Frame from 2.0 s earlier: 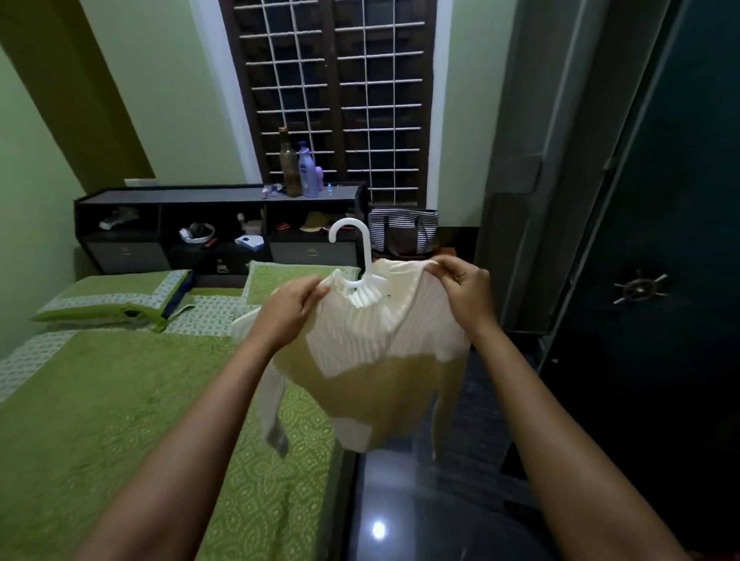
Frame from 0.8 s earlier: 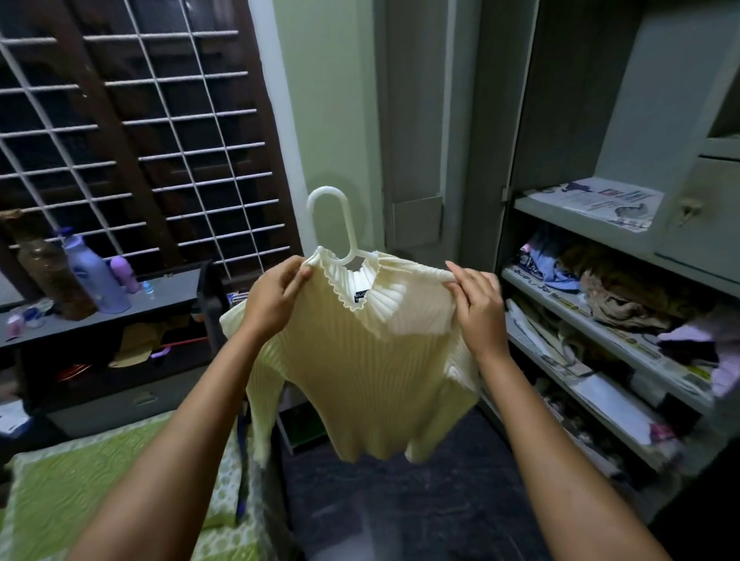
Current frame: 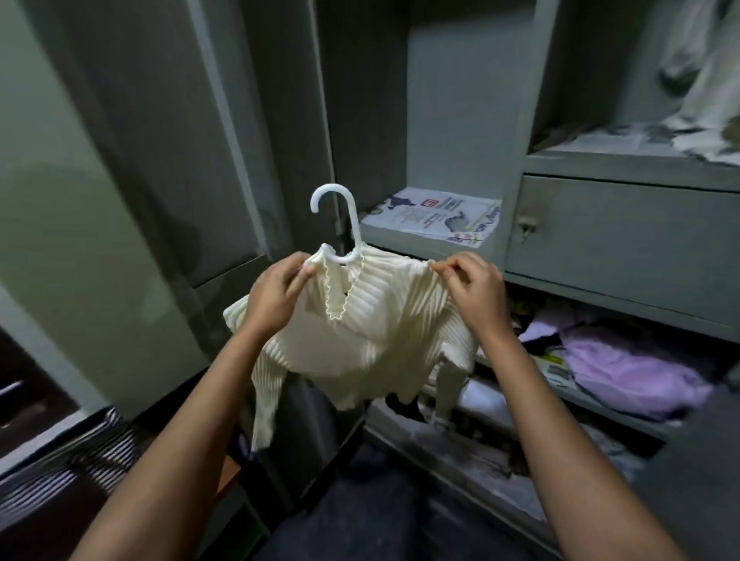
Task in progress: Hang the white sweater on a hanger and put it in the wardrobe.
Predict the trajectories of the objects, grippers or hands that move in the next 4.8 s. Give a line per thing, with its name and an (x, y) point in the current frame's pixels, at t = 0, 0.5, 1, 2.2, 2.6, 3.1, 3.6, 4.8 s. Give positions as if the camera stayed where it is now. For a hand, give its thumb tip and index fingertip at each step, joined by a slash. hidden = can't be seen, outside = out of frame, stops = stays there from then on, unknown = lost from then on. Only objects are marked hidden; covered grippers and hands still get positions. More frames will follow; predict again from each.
white ribbed sweater: (361, 330) (425, 303) (462, 281) (721, 51) outside outside outside outside
white plastic hanger: (354, 252) (463, 203) (562, 169) outside outside outside outside hidden
left hand: (311, 266)/(316, 272) (423, 201)/(426, 205) (497, 159)/(501, 169) outside outside outside outside (583, 38)/outside
right hand: (435, 265)/(437, 271) (534, 241)/(541, 250) (651, 229)/(651, 242) outside outside outside outside (673, 113)/(677, 113)

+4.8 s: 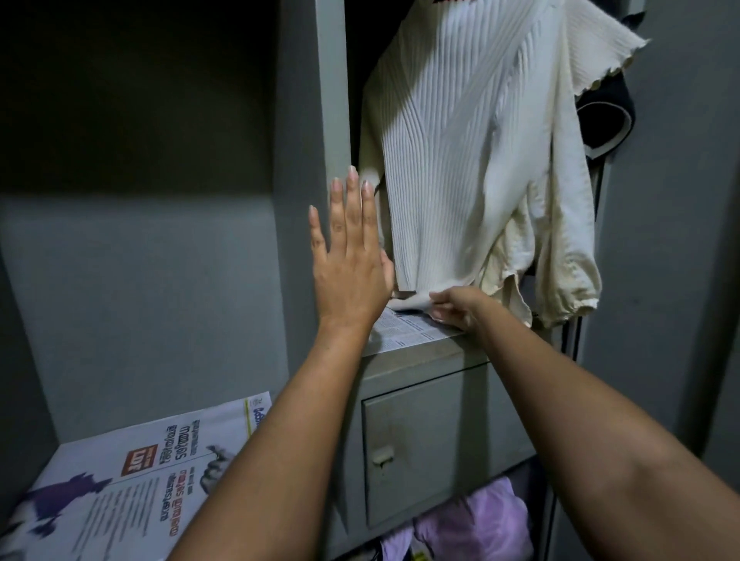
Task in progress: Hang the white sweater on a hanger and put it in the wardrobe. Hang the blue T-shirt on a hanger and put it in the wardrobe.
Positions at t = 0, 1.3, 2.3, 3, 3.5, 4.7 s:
white ribbed sweater: (462, 150) outside hidden hidden hidden hidden

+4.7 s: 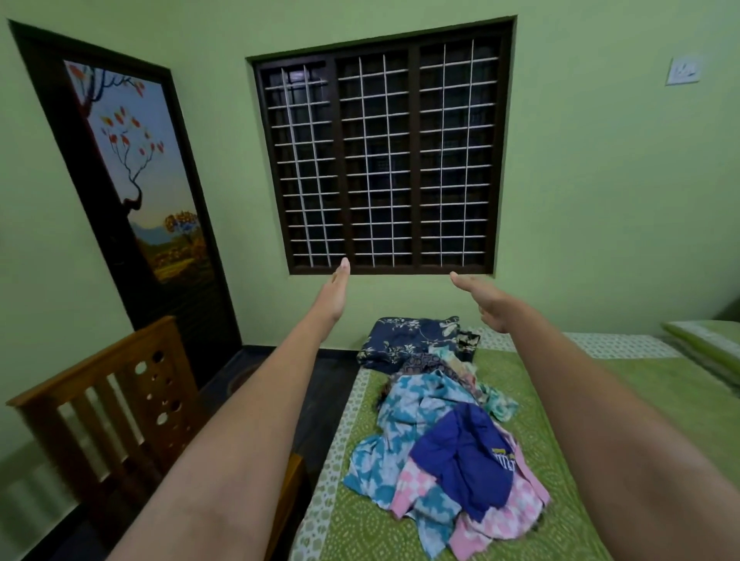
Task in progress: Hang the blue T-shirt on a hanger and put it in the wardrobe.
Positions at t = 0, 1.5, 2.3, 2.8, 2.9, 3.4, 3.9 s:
blue Cambridge T-shirt: (468, 457) (469, 465) (445, 411) (398, 398) (400, 397) (413, 377) (403, 383)
left hand: (345, 257)/(344, 262) (446, 425)/(439, 427) (439, 336)/(435, 337) (382, 314)/(371, 308) (382, 321)/(364, 314) (425, 284)/(409, 286) (397, 355)/(395, 348)
right hand: (446, 272)/(466, 276) (456, 435)/(458, 429) (439, 376)/(436, 364) (416, 367)/(435, 356) (418, 364)/(439, 355) (388, 312)/(394, 306) (432, 279)/(433, 286)

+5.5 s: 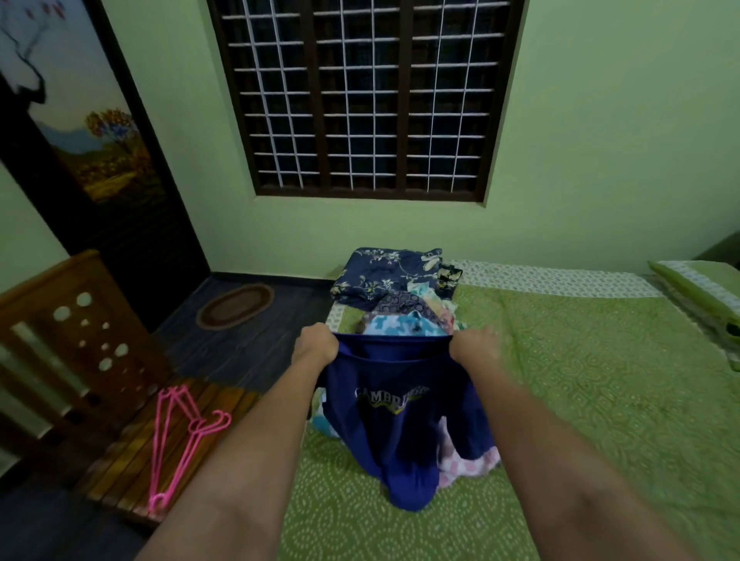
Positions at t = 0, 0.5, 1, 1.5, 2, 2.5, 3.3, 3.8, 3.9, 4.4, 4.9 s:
blue Cambridge T-shirt: (399, 411) (391, 443) (404, 489) (403, 492) (403, 492) (403, 492) (403, 492) (403, 492) (403, 492) (403, 492) (397, 531)
pink plastic hanger: (183, 437) (183, 437) (183, 437) (183, 437) (183, 437) (183, 437) (177, 433) (219, 423) (255, 422) (410, 448) (426, 450)
left hand: (321, 340)/(323, 343) (303, 446)/(285, 447) (304, 374)/(280, 373) (375, 356)/(350, 336) (331, 354)/(308, 349) (160, 431)/(157, 434) (153, 453)/(152, 456) (203, 457)/(199, 450) (246, 455)/(240, 448) (361, 434)/(376, 426) (370, 418)/(365, 418)
right hand: (461, 346)/(466, 341) (458, 458)/(464, 467) (502, 393)/(509, 417) (439, 351)/(458, 348) (388, 352)/(397, 356) (236, 409)/(235, 413) (183, 447)/(184, 451) (238, 413)/(228, 422) (280, 415)/(268, 423) (434, 444)/(420, 451) (449, 447)/(438, 455)

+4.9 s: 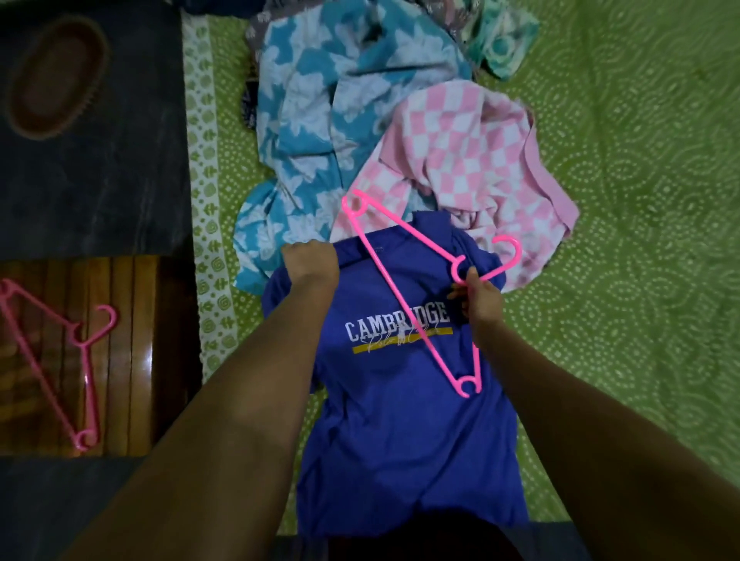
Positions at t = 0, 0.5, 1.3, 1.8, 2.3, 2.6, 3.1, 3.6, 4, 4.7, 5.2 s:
blue Cambridge T-shirt: (405, 376) (408, 390) outside outside outside outside outside hidden hidden hidden hidden
pink plastic hanger: (434, 287) (450, 292) outside hidden hidden hidden hidden hidden hidden hidden hidden
left hand: (327, 260)/(318, 258) (329, 285)/(308, 254) outside unknown
right hand: (471, 271)/(455, 291) (472, 246)/(469, 276) outside unknown

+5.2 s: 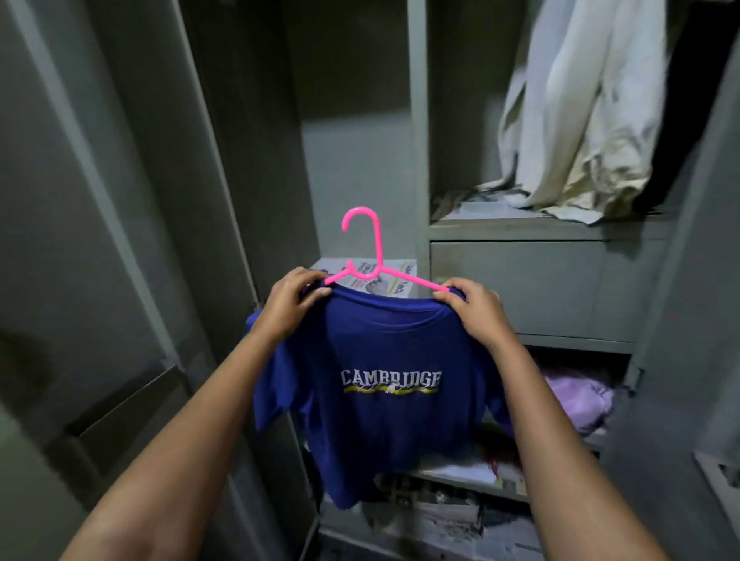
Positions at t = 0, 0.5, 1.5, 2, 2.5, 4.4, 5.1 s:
blue Cambridge T-shirt: (387, 393) (433, 383) (459, 386) (549, 220) (541, 110) (574, 76) (534, 69)
pink plastic hanger: (377, 278) (448, 245) (488, 209) outside outside outside outside
left hand: (330, 292)/(328, 280) (330, 282)/(328, 283) (437, 223)/(437, 204) (410, 71)/(402, 54) (459, 2)/outside (432, 106)/(425, 56) (441, 159)/(422, 113)
right hand: (438, 291)/(439, 294) (504, 268)/(506, 270) (568, 228)/(585, 230) outside outside (479, 195)/(493, 193) (476, 203)/(494, 199)

